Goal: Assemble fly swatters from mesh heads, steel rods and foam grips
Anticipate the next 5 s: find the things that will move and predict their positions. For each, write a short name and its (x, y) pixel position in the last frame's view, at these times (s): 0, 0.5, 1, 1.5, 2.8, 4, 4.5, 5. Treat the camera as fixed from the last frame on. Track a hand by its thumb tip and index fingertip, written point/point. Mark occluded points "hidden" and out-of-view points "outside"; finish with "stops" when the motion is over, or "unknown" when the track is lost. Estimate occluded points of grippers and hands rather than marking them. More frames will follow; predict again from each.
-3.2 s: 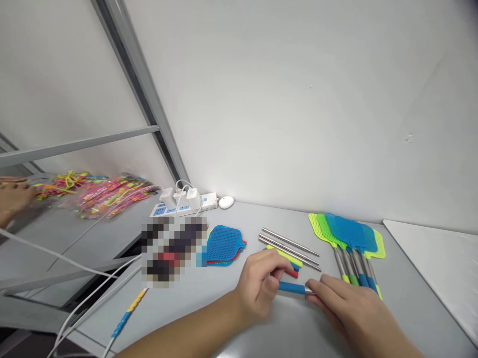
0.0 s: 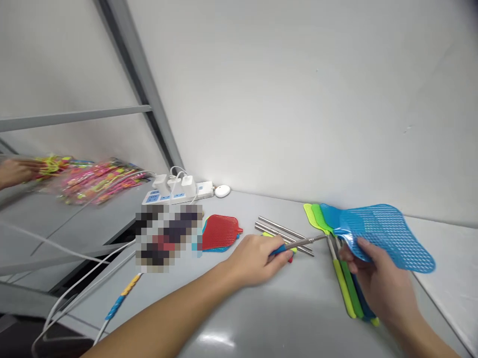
steel rod with blue foam grip: (286, 248) (285, 249) (284, 247) (285, 248) (289, 250) (301, 273) (292, 267) (297, 275)
blue mesh swatter head: (382, 235) (374, 234) (382, 234) (385, 234) (381, 238) (366, 234) (361, 232) (367, 240)
left hand: (289, 252)/(284, 257) (288, 255)/(283, 257) (287, 254)/(281, 257) (289, 257)/(284, 258) (287, 253)/(291, 249) (310, 264)/(307, 292) (301, 266)/(295, 279) (305, 277)/(310, 277)
right hand: (358, 241)/(357, 262) (347, 242)/(351, 265) (349, 242)/(353, 266) (350, 243)/(354, 268) (339, 247)/(349, 283) (337, 251)/(338, 252) (331, 251)/(332, 262) (321, 264)/(320, 263)

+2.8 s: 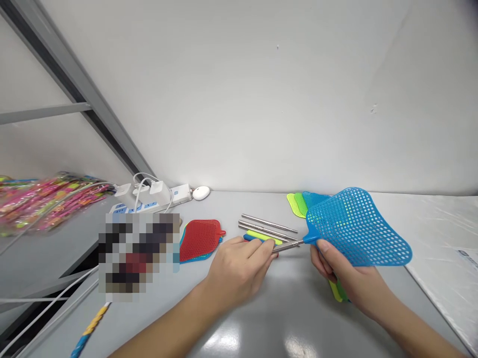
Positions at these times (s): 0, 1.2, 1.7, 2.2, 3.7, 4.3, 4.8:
steel rod with blue foam grip: (270, 251) (283, 275) (275, 268) (280, 275) (269, 289) (269, 279) (279, 249)
blue mesh swatter head: (356, 228) (342, 223) (340, 222) (345, 230) (355, 229) (375, 255) (396, 216)
left hand: (269, 254)/(274, 248) (290, 265)/(291, 293) (283, 266)/(279, 279) (288, 278)/(293, 275) (288, 270)/(280, 301) (296, 281)/(282, 281) (279, 256)/(265, 260)
right hand: (318, 240)/(331, 275) (318, 243)/(319, 243) (312, 244)/(315, 255) (302, 261)/(303, 257) (309, 249)/(313, 261) (306, 265)/(311, 271) (343, 227)/(337, 228)

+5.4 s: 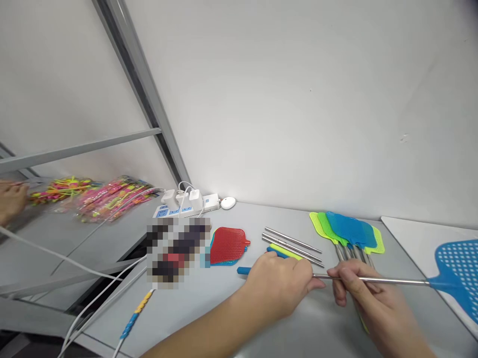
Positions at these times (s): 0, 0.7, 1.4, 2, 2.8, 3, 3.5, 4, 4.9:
steel rod with blue foam grip: (329, 276) (361, 282) (364, 255) (353, 242) (355, 242) (358, 244) (342, 267) (358, 244) (352, 253)
blue mesh swatter head: (462, 275) outside outside outside hidden hidden hidden hidden outside
left hand: (319, 285)/(296, 277) (309, 276)/(292, 276) (287, 252)/(264, 250) (277, 242)/(254, 243) (263, 226)/(252, 239) (262, 225)/(251, 238) (301, 258)/(286, 267) (272, 231)/(261, 244) (279, 241)/(268, 251)
right hand: (345, 268)/(338, 284) (330, 267)/(328, 278) (386, 246)/(383, 259) (381, 233)/(371, 240) (392, 234)/(380, 241) (388, 235)/(376, 242) (356, 258)/(344, 267) (427, 233)/(430, 248) (384, 240)/(374, 255)

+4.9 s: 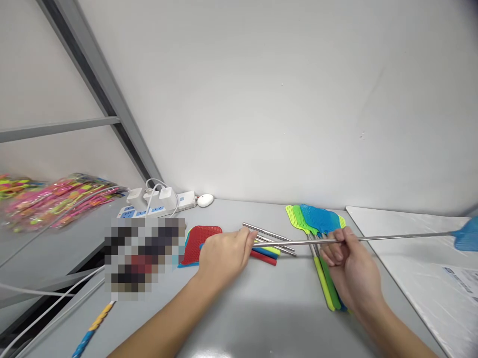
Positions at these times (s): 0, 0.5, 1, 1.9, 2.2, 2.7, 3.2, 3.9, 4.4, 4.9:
steel rod with blue foam grip: (317, 242) (321, 253) (312, 247) (277, 244) (274, 253) (271, 243) (270, 231) (276, 252) (284, 253) (287, 262)
blue mesh swatter head: (468, 236) (471, 246) (474, 260) (409, 258) (389, 265) (388, 255) (370, 229) (365, 248) (378, 234) (373, 224)
left hand: (253, 236)/(243, 247) (267, 247)/(258, 256) (247, 233)/(237, 249) (242, 229)/(234, 242) (257, 240)/(247, 253) (251, 232)/(243, 245) (239, 224)/(226, 242) (261, 244)/(261, 254) (279, 262)/(274, 254) (286, 265)/(286, 283)
right hand: (344, 227)/(336, 242) (321, 239)/(299, 246) (361, 222)/(333, 225) (353, 230)/(328, 219) (332, 236)/(306, 230) (350, 239)/(313, 226) (360, 226)/(356, 246) (346, 243)/(319, 239) (349, 235)/(324, 241) (336, 234)/(324, 243)

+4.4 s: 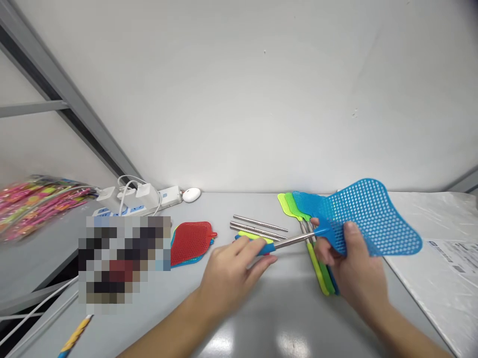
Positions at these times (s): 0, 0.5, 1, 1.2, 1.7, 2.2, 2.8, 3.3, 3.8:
steel rod with blue foam grip: (275, 246) (278, 254) (294, 284) (297, 274) (316, 256) (319, 253) (325, 257) stops
blue mesh swatter head: (370, 219) (365, 209) (337, 203) (322, 201) (310, 203) stops
steel rod: (260, 223) (260, 223) (260, 223) (260, 223) (260, 223) (260, 223) (260, 223) (259, 226) (277, 212)
red foam grip: (250, 247) (250, 247) (250, 247) (250, 247) (250, 247) (250, 247) (250, 247) (250, 247) (254, 262)
left hand: (270, 256)/(265, 248) (277, 259)/(278, 277) (301, 284)/(299, 310) (305, 278)/(289, 299) (324, 248)/(318, 272) (324, 241)/(313, 256) (280, 273)/(272, 280) (256, 265)/(251, 265) (258, 267)/(253, 266)
right hand: (342, 222)/(316, 230) (328, 222)/(316, 232) (322, 217)/(327, 248) (329, 209)/(324, 230) (331, 202)/(328, 206) (325, 207)/(322, 210) (311, 220)/(308, 225) (278, 231)/(279, 231) (295, 213)/(297, 211)

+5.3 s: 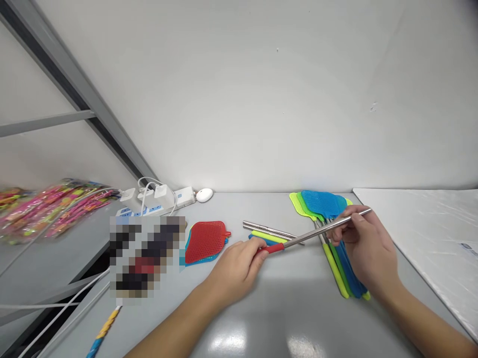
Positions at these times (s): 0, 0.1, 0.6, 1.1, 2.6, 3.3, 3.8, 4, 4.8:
steel rod: (327, 228) (329, 228) (314, 241) (349, 276) (323, 247) (253, 226) (262, 238) (262, 238) (287, 243)
red foam grip: (267, 251) (267, 250) (274, 260) (326, 293) (309, 264) (281, 240) (288, 247) (288, 248) (312, 257)
left hand: (264, 253)/(265, 256) (263, 252)/(266, 255) (273, 265)/(279, 263) (335, 300)/(333, 288) (311, 268)/(327, 257) (275, 231)/(276, 234) (260, 230)/(275, 252) (259, 230)/(274, 253) (224, 211)/(225, 220)
right hand: (354, 213)/(344, 217) (355, 215)/(345, 218) (337, 231)/(328, 233) (341, 277)/(329, 271) (316, 251)/(305, 252) (297, 253)/(292, 253) (306, 255)/(311, 269) (307, 256)/(312, 269) (303, 259)/(298, 255)

